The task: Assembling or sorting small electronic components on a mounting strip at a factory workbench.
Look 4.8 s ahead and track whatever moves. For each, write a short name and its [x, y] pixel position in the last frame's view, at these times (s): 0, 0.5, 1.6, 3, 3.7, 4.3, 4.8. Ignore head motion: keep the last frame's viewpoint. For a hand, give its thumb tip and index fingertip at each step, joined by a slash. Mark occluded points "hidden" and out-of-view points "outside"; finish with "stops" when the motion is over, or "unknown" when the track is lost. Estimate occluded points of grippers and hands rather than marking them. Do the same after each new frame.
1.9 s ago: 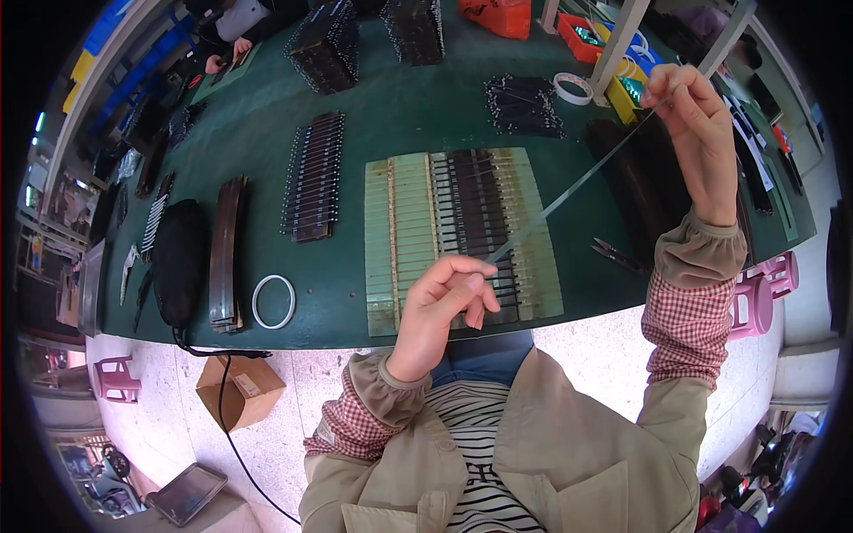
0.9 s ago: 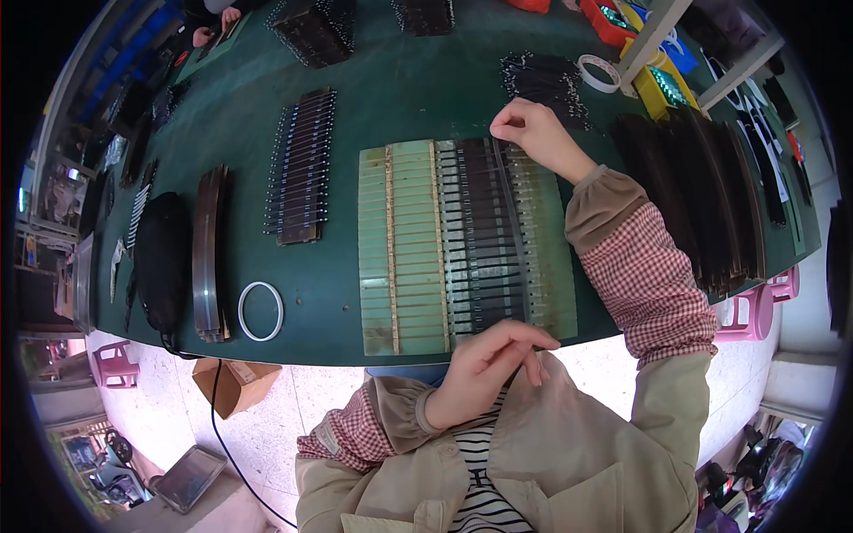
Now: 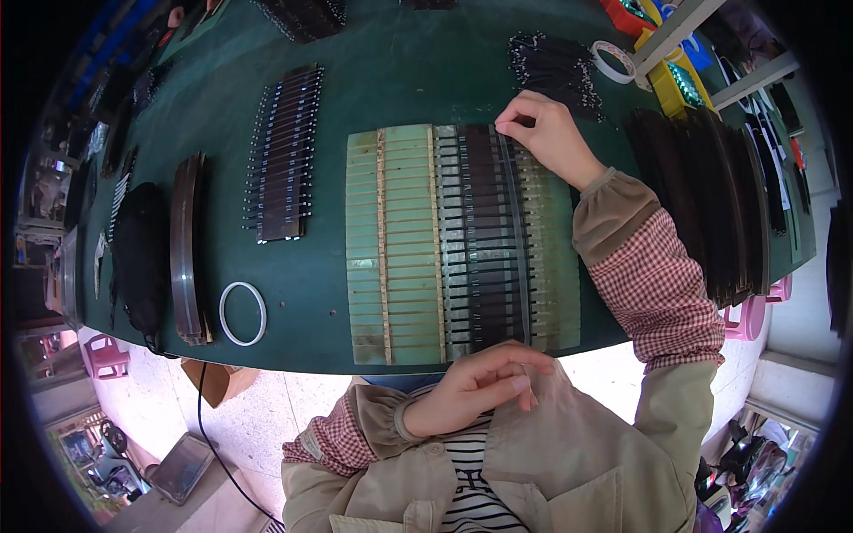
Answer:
left hand: [522, 381]/[548, 362] [526, 379]/[550, 359] [529, 389]/[553, 360] [522, 391]/[550, 354] [517, 380]/[548, 346] [511, 373]/[543, 338] [512, 375]/[541, 339]
right hand: [502, 128]/[506, 123] [519, 143]/[504, 128] [536, 178]/[511, 162] [544, 213]/[516, 181] [545, 237]/[512, 209] [540, 265]/[516, 228] [546, 274]/[523, 234]

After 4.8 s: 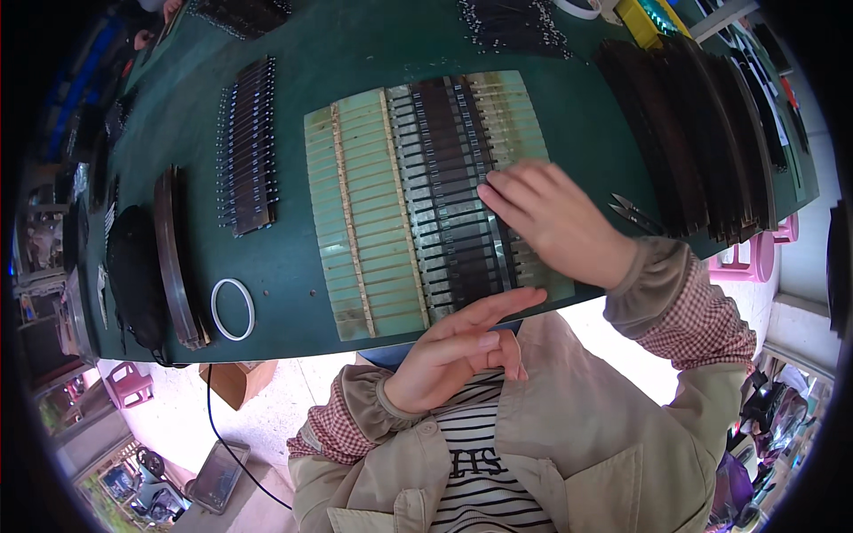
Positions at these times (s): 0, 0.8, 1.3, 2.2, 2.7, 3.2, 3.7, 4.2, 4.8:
left hand: [498, 333]/[531, 290] [509, 339]/[532, 292] [508, 340]/[530, 294] [419, 349]/[445, 318] [404, 334]/[428, 311] [407, 325]/[433, 308] [419, 336]/[440, 319] [372, 313]/[384, 296] [400, 266]/[392, 216]
right hand: [527, 220]/[494, 179] [531, 254]/[497, 212] [534, 267]/[500, 229] [541, 290]/[511, 253] [537, 302]/[510, 270] [537, 305]/[507, 274] [543, 320]/[513, 297] [619, 228]/[618, 195] [624, 172]/[621, 139]

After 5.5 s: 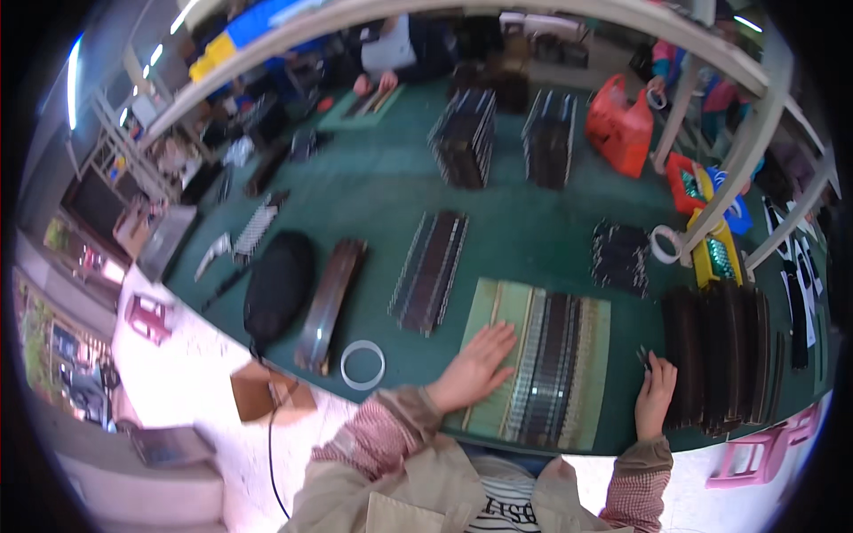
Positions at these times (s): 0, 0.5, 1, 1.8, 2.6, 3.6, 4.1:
green tape roll: hidden hidden hidden hidden hidden [550, 361] [532, 386]
left hand: [510, 372]/[514, 337] [502, 373]/[510, 346] [493, 368]/[503, 345] [482, 350]/[492, 334] [480, 365]/[490, 353] [498, 365]/[513, 346] [499, 397]/[515, 392]
right hand: [650, 375]/[654, 355] [648, 359]/[650, 338] [619, 359]/[617, 345] [691, 227]/[696, 222] [718, 235]/[720, 233] [589, 335]/[567, 342] [560, 368]/[548, 363]

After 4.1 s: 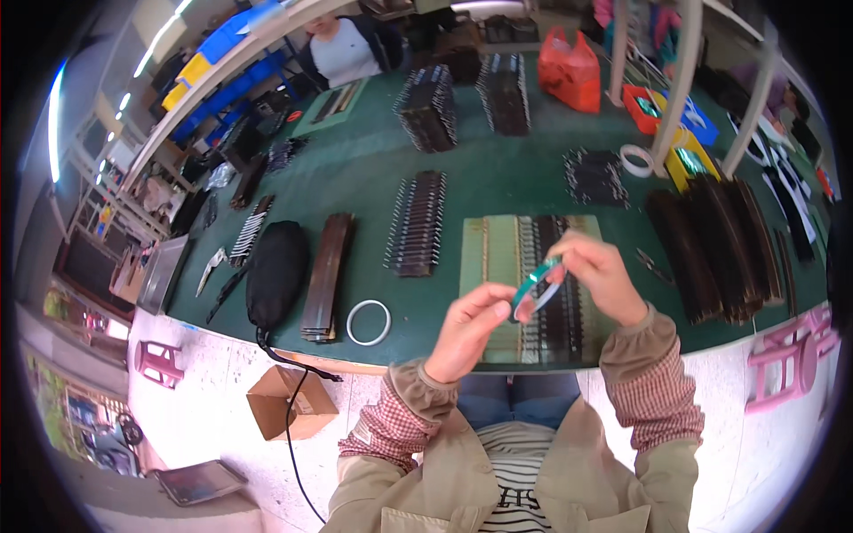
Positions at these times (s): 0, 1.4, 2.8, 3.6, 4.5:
green tape roll: [537, 288] [471, 276] [483, 265] [522, 289] [526, 296]
black thread snips: [653, 265] [653, 265] [672, 247] [537, 311] [646, 284]
left hand: [507, 304]/[522, 299] [460, 298]/[464, 296] [490, 288]/[492, 276] [517, 322]/[522, 305] [518, 323]/[526, 312]
right hand: [560, 263]/[547, 262] [752, 229]/[759, 213] [669, 252]/[662, 254] [538, 318]/[541, 327] [650, 279]/[649, 276]

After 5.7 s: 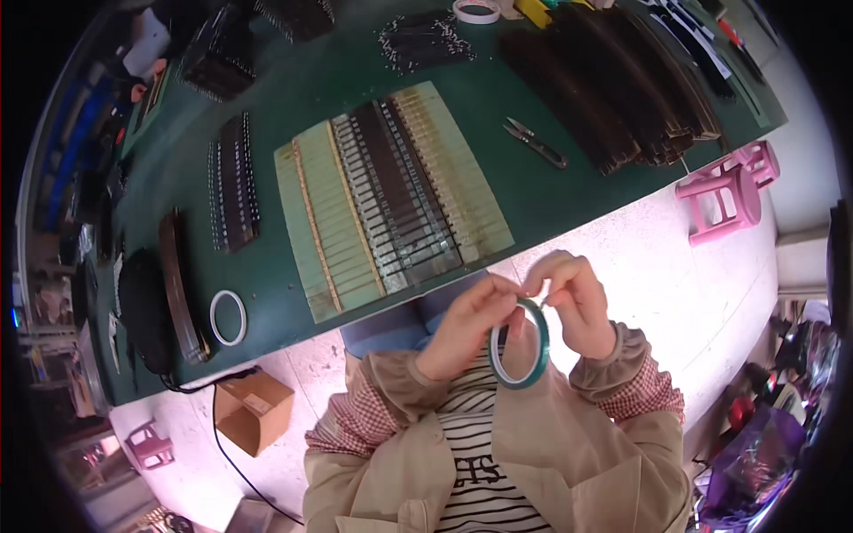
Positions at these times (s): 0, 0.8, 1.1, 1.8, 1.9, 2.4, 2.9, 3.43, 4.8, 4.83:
green tape roll: [518, 342] [537, 307] [544, 300] [560, 307] [557, 307] [555, 303] [552, 299] [508, 301] [475, 331] [476, 331]
black thread snips: [536, 143] [536, 143] [536, 143] [608, 175] [620, 220] [567, 255] [622, 214] [554, 177] stops
left hand: [511, 309]/[524, 307] [539, 297]/[537, 284] [544, 278]/[544, 279] [546, 273]/[553, 277] [546, 274]/[554, 277] unknown
right hand: [541, 301]/[546, 302] [556, 251]/[568, 247] [551, 225]/[559, 218] [597, 193]/[597, 179] [615, 228]/[614, 213] [569, 270]/[569, 246] [608, 231]/[613, 214] [551, 222]/[550, 205] [457, 245]/[453, 239] [457, 246]/[453, 239]

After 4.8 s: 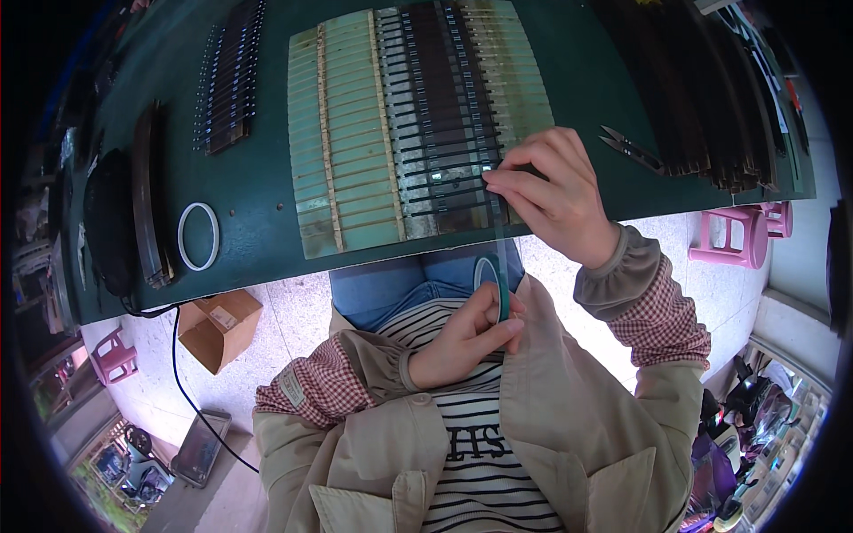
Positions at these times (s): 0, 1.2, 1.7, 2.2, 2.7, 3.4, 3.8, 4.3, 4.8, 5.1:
green tape roll: [492, 289] [488, 285] [485, 288] [497, 291] [508, 294] [509, 298] [406, 309] [315, 301] [312, 292] [307, 285]
black thread snips: [630, 149] [630, 149] [630, 149] [629, 150] [631, 183] [531, 227] [625, 155] [633, 149] [633, 149] hidden
left hand: [515, 324]/[520, 311] [517, 322]/[518, 310] [514, 321]/[515, 309] [500, 267]/[506, 297] [494, 262]/[505, 256] [497, 261]/[501, 265] [410, 284]/[409, 286] [278, 282]/[294, 290] [291, 265]/[308, 270] [266, 274]/[285, 265]
right hand: [502, 188]/[502, 180] [531, 217]/[508, 183] [535, 242]/[507, 205] [624, 186]/[633, 154] [614, 184]/[624, 159] [553, 234]/[532, 214] [618, 171]/[619, 139] [541, 214]/[496, 190] [558, 200]/[506, 174] [586, 151]/[543, 121]

